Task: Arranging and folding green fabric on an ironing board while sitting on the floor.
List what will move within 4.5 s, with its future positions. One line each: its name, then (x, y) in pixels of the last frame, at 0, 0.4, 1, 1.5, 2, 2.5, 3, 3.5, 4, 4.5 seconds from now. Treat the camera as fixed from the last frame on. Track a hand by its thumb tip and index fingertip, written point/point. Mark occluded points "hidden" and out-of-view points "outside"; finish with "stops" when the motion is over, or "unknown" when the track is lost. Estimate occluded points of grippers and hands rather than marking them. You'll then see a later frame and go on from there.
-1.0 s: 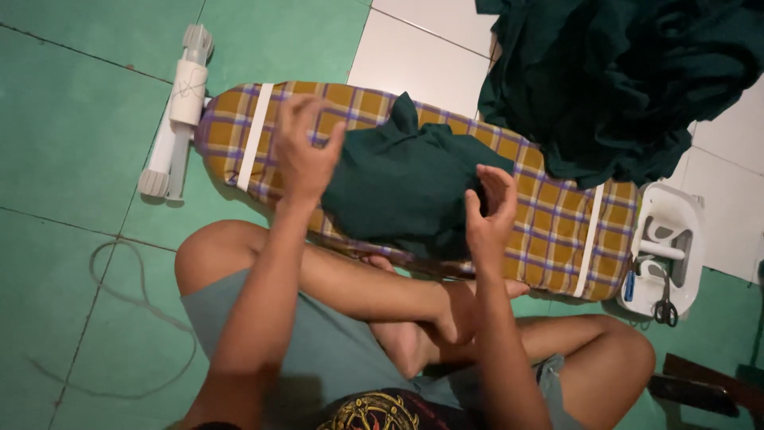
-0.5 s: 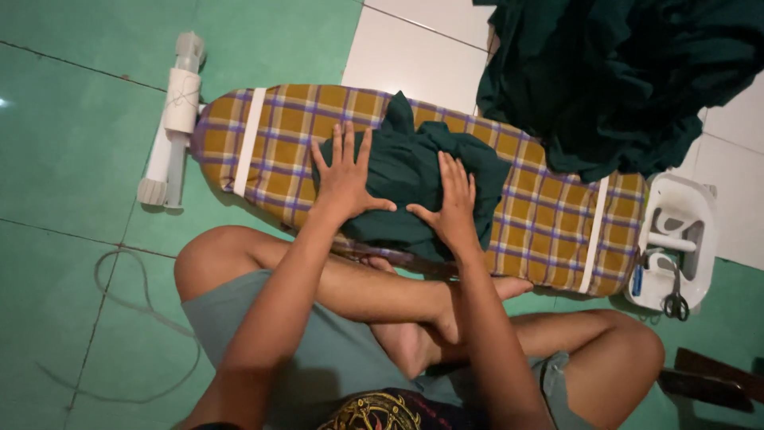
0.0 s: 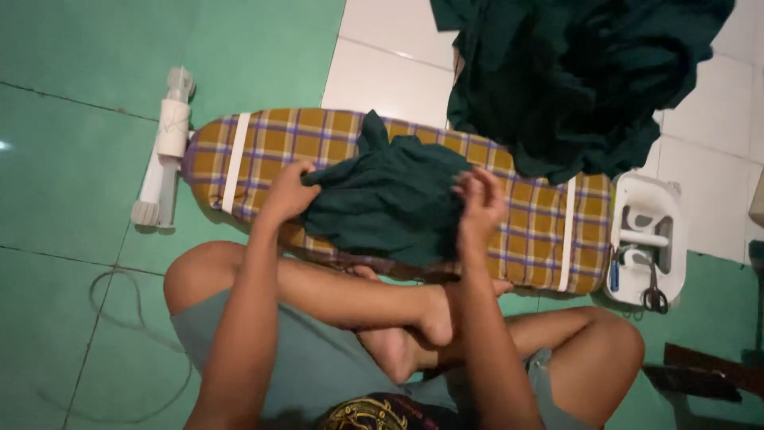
dark green fabric garment: (388, 201) (377, 197) (419, 183) (461, 183) (505, 113) (423, 209) (413, 208) (432, 197) (409, 258) outside
left hand: (319, 193)/(318, 183) (306, 180)/(311, 164) (282, 157)/(255, 141) (286, 179)/(302, 152) (183, 24)/outside (289, 270)/(309, 220) (352, 183)/(337, 180) (340, 187)/(337, 156) (420, 190)/(416, 181) (355, 200)/(315, 147)
right hand: (475, 180)/(477, 170) (428, 220)/(444, 187) (547, 187)/(560, 174) (641, 214)/(645, 181) outside (545, 285)/(547, 237) (498, 196)/(499, 200) (563, 226)/(565, 210) (425, 282)/(418, 227) outside

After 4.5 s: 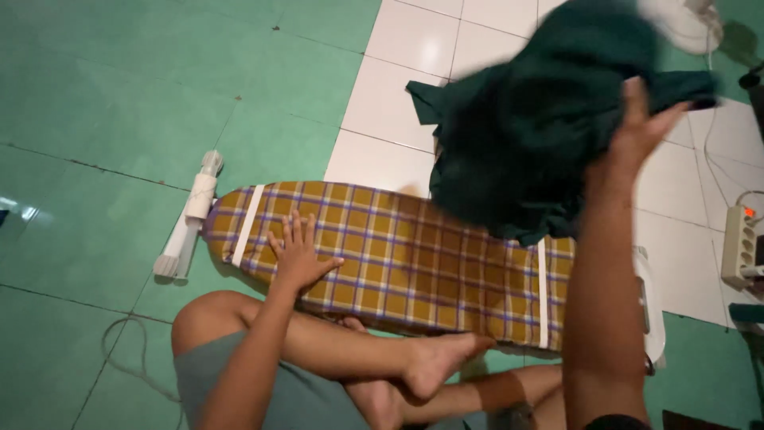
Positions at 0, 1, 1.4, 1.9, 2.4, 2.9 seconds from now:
dark green fabric garment: (579, 90) (556, 111) (530, 130) stops
white lint roller: (198, 208) (198, 208) (198, 208) (198, 208) (198, 208) (185, 198)
left hand: (343, 259)/(312, 215) (333, 234)/(311, 206) (336, 235)/(311, 206) (334, 236)/(310, 207) (252, 205)/(231, 202) (195, 205)/(176, 205)
right hand: (637, 81)/(687, 91) (497, 135)/(541, 106) unknown

